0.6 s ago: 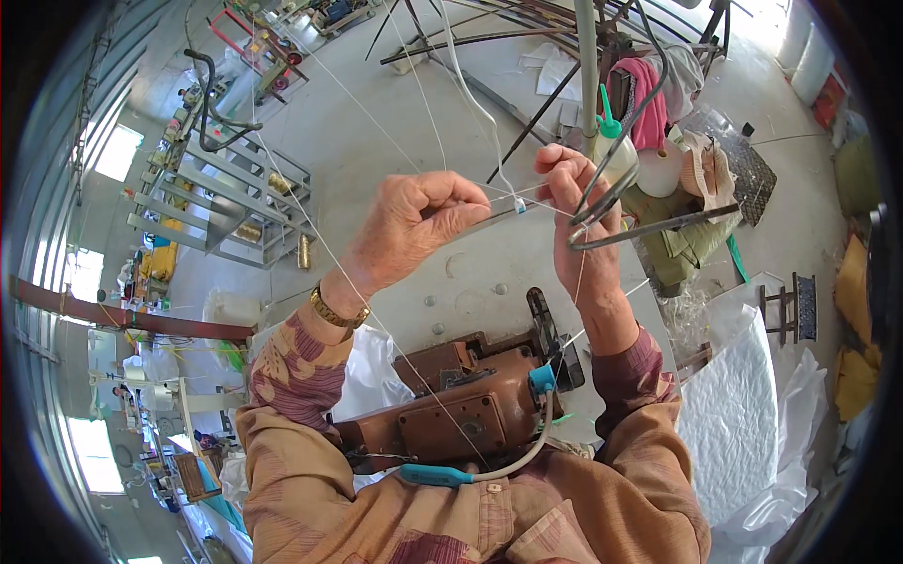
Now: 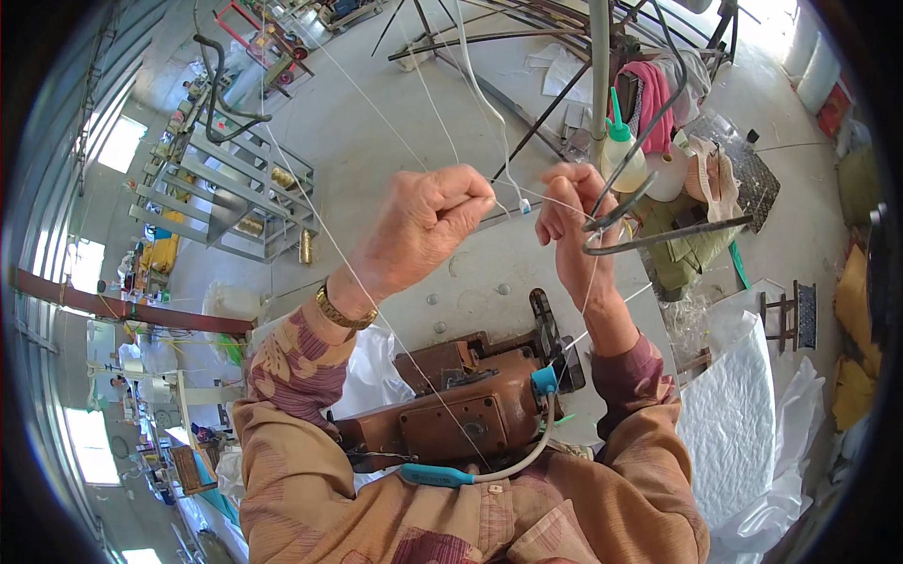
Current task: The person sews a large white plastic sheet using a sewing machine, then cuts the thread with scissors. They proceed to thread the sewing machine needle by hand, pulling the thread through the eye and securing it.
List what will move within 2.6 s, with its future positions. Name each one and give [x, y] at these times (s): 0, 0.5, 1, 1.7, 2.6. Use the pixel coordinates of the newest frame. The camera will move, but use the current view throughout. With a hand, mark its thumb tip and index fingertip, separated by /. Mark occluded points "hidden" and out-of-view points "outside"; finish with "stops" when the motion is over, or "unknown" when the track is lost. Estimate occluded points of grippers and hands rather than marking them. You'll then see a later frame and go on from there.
black thread snips with green cord: hidden hidden [614, 363] [632, 359] [619, 286]
white sewing thread: [519, 190] [520, 195] [511, 239] [526, 231] [521, 269]
left hand: [485, 202]/[477, 204] [497, 206]/[489, 207] [512, 224]/[513, 212] [557, 233]/[563, 228] [575, 257]/[588, 259]
right hand: [550, 183]/[547, 184] [515, 218]/[520, 211] [675, 312]/[676, 310] [628, 373]/[630, 360] [618, 299]/[589, 287]

